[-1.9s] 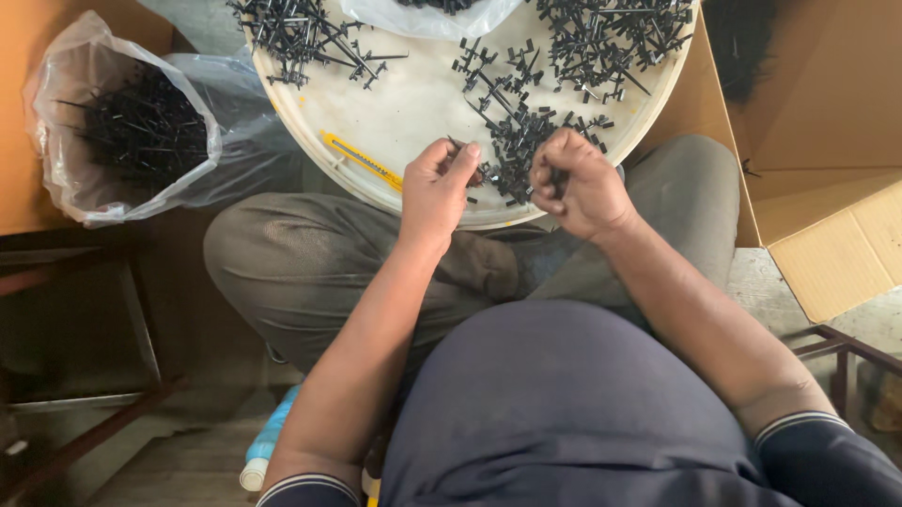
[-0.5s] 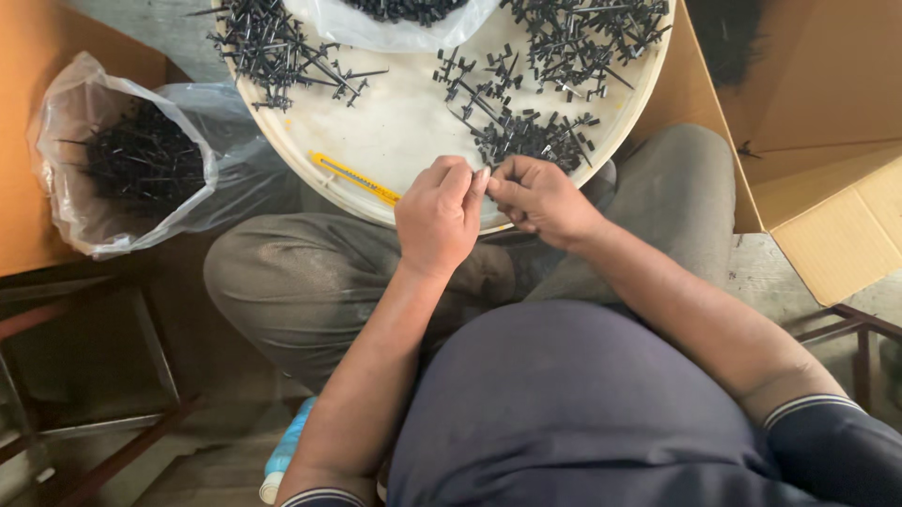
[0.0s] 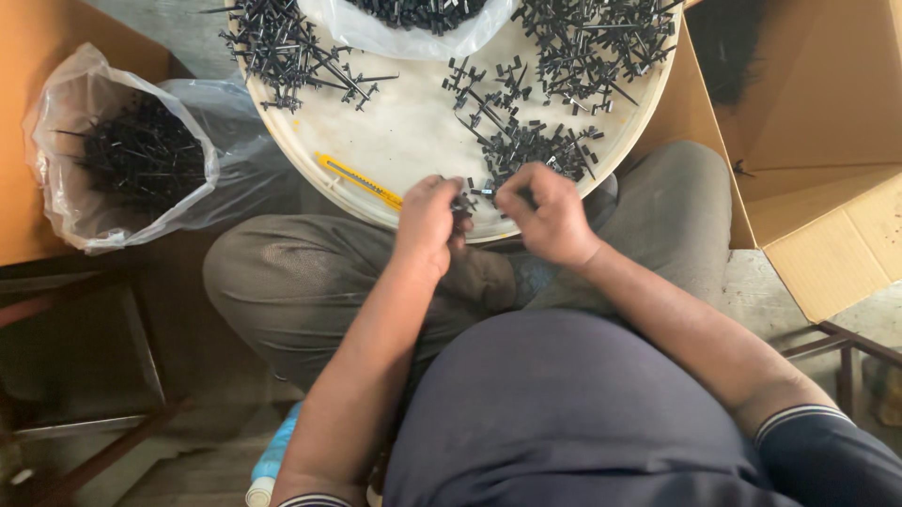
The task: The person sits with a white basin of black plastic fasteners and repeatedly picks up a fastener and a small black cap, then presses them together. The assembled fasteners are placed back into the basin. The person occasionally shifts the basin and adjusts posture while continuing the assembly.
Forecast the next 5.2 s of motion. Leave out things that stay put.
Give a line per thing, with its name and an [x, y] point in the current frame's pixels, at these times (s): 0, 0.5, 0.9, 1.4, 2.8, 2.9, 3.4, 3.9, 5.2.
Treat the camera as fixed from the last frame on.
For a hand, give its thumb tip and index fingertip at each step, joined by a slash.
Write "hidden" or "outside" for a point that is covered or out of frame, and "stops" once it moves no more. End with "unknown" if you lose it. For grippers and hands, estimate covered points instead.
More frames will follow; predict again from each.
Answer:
black plastic fastener stem with caps: [462, 204] [433, 187] [468, 183] [464, 179] [447, 178] [439, 169] [459, 183] [493, 185] [321, 126]
handful of small black caps: hidden hidden [547, 145] hidden hidden [542, 181] [526, 182] hidden [551, 192]
left hand: [458, 176]/[458, 187] [450, 161]/[428, 178] [485, 179]/[481, 173] [482, 166]/[481, 168] [451, 153]/[449, 179] [449, 149]/[452, 174] [473, 168]/[476, 170] [494, 185]/[490, 181] [320, 108]/[326, 111]
right hand: [504, 191]/[512, 189] [537, 138]/[544, 141] [505, 148]/[521, 142] [515, 149]/[516, 150] [505, 174]/[518, 171] [522, 148]/[529, 153] [524, 140]/[509, 160] [501, 158]/[508, 178] [552, 171]/[544, 168]

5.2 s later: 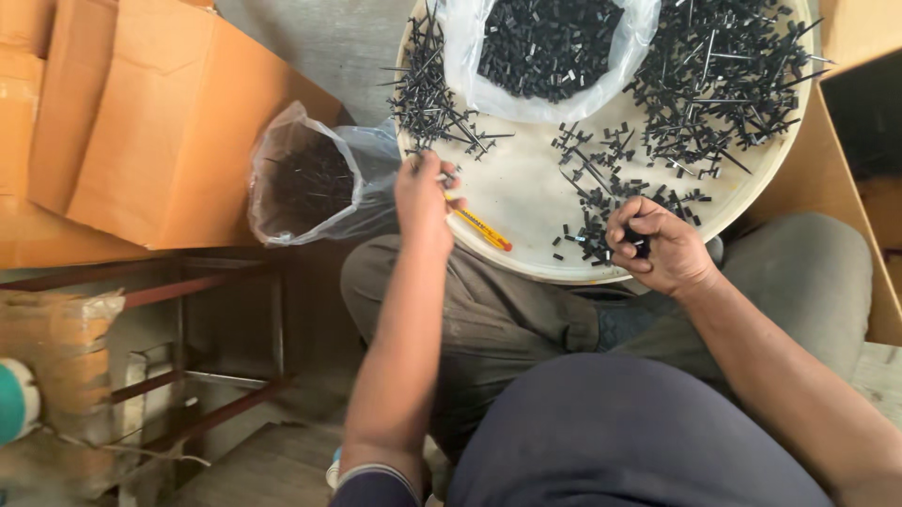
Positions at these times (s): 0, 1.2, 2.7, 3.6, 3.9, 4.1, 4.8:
handful of small black caps: [637, 242] [615, 251] [614, 243] hidden hidden hidden hidden
left hand: [436, 155]/[440, 157] [352, 81]/[344, 69] [555, 242]/[554, 242] [555, 237]/[551, 236] [568, 243]/[561, 241] [575, 251]/[567, 246] [546, 209]/[543, 233]
right hand: [639, 223]/[631, 219] [608, 231]/[602, 235] [608, 206]/[591, 222] [602, 216]/[597, 217] [576, 231]/[581, 233] [586, 204]/[589, 223] [569, 240]/[579, 234]

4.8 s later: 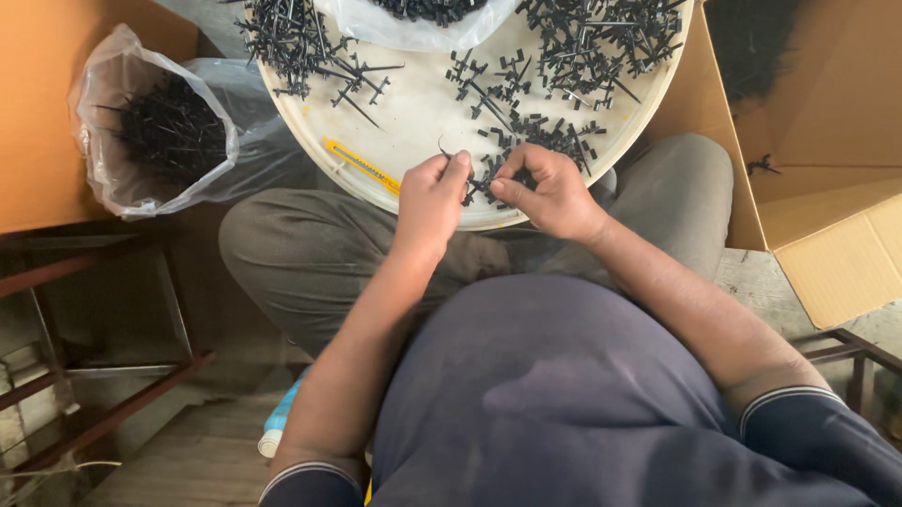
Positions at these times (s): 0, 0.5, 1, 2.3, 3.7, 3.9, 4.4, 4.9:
black plastic fastener stem with caps: [472, 180] [492, 167] [484, 177] [492, 173] hidden hidden hidden hidden
black plastic fastener stem with caps: [486, 101] [486, 101] [486, 101] [486, 101] [468, 130] [470, 166] [464, 168] [447, 179]
left hand: [468, 153]/[467, 180] [491, 172]/[479, 174] [480, 156]/[476, 175] [503, 178]/[482, 185] [460, 166]/[460, 148] [486, 198]/[465, 152] [456, 171]/[452, 167] [462, 179]/[453, 175]
right hand: [495, 187]/[505, 180] [501, 179]/[509, 177] [499, 188]/[510, 181] [507, 186]/[503, 187] [486, 124]/[491, 115] [498, 131]/[505, 129] [492, 165]/[494, 149] [525, 136]/[517, 143]

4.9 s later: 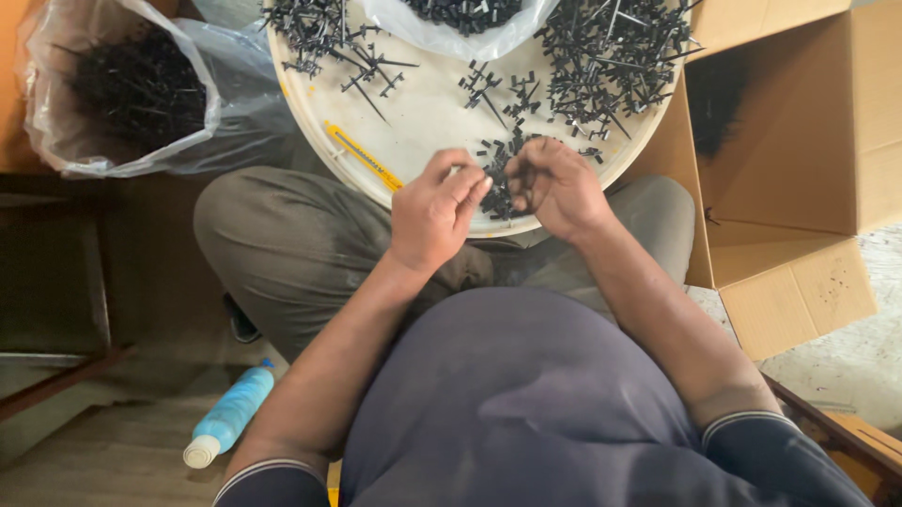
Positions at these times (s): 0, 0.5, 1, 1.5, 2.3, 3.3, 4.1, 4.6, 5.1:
black plastic fastener stem with caps: [482, 177] [475, 178] [468, 173] [503, 185] [472, 199] [446, 195] hidden hidden hidden
black plastic fastener stem with caps: hidden hidden hidden hidden [534, 100] [542, 117] [489, 179] [496, 192] [492, 171]
left hand: [487, 181]/[478, 176] [472, 169]/[471, 183] [469, 164]/[461, 177] [497, 185]/[483, 188] [465, 178]/[459, 197] [453, 160]/[446, 168] [484, 175]/[488, 182] [496, 185]/[489, 184] [495, 173]/[486, 170]
right hand: [534, 150]/[526, 156] [494, 188]/[506, 181] [506, 174]/[500, 162] [519, 154]/[513, 171] [486, 206]/[495, 202] [539, 128]/[551, 115] [509, 195]/[508, 180] [507, 197]/[509, 187] [533, 169]/[524, 168]

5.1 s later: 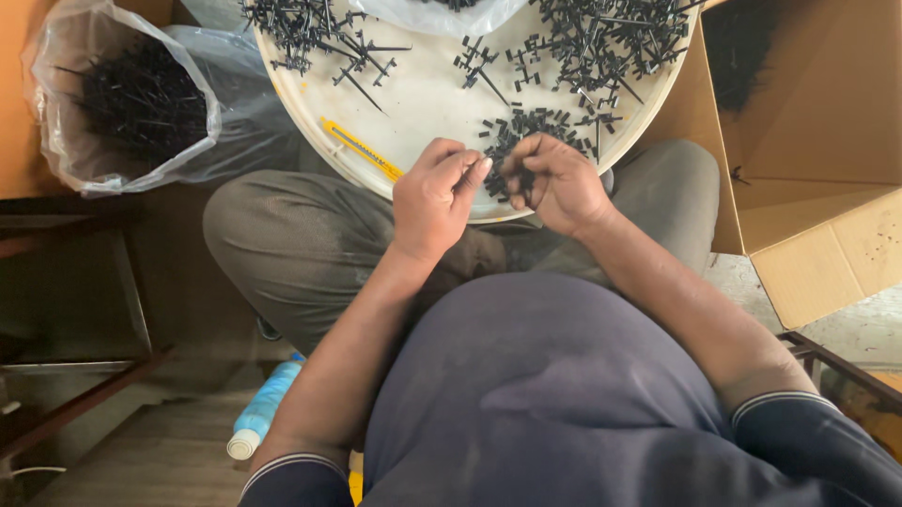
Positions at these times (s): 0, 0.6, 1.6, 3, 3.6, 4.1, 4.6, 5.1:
black plastic fastener stem with caps: [483, 163] [479, 176] [484, 165] [443, 179] hidden hidden hidden hidden
black plastic fastener stem with caps: [524, 62] [524, 62] [524, 62] [544, 98] [476, 176] [491, 177] [484, 167] [496, 167]
left hand: [488, 164]/[479, 162] [477, 159]/[472, 171] [484, 164]/[483, 162] [424, 151]/[430, 160] [487, 188]/[477, 173] [489, 175]/[483, 175] [485, 172]/[479, 170] [488, 173]/[488, 163]
right hand: [532, 155]/[523, 155] [495, 185]/[505, 178] [500, 166]/[501, 168] [524, 106]/[530, 104] [490, 166]/[503, 166] [501, 171]/[499, 171] [499, 167]/[506, 163] [530, 141]/[519, 149]

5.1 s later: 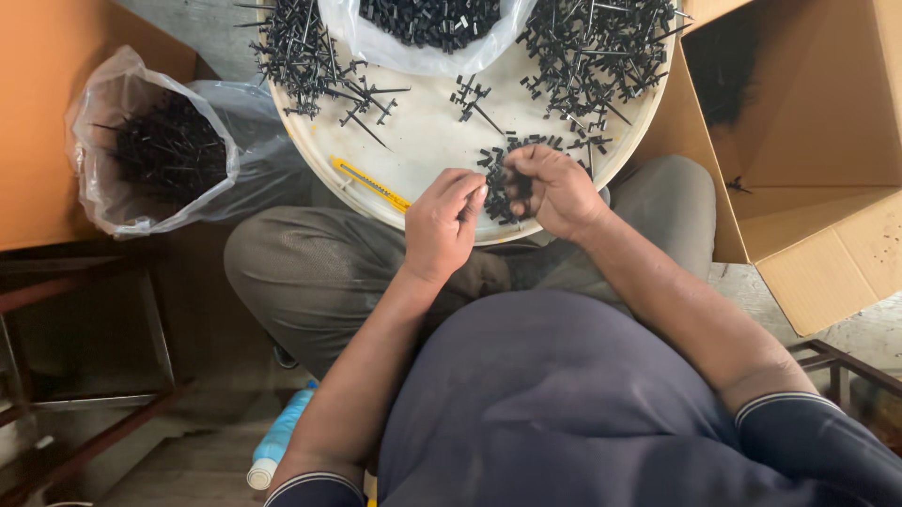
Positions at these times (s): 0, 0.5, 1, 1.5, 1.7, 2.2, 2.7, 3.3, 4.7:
black plastic fastener stem with caps: [486, 183] [488, 180] [478, 191] [486, 188] [488, 194] [502, 201] [497, 199] [498, 190] [443, 189]
left hand: [482, 189]/[481, 179] [480, 188]/[480, 179] [475, 182]/[476, 180] [485, 190]/[486, 182] [491, 194]/[491, 185] [497, 211]/[496, 209] [488, 197]/[490, 196] [491, 203]/[489, 192] [460, 171]/[465, 173]
right hand: [525, 155]/[515, 163] [496, 185]/[503, 181] [493, 191]/[501, 179] [534, 154]/[525, 160] [524, 152]/[510, 159] [513, 205]/[510, 192] [508, 206]/[516, 197] [507, 198]/[515, 188] [529, 173]/[534, 176]

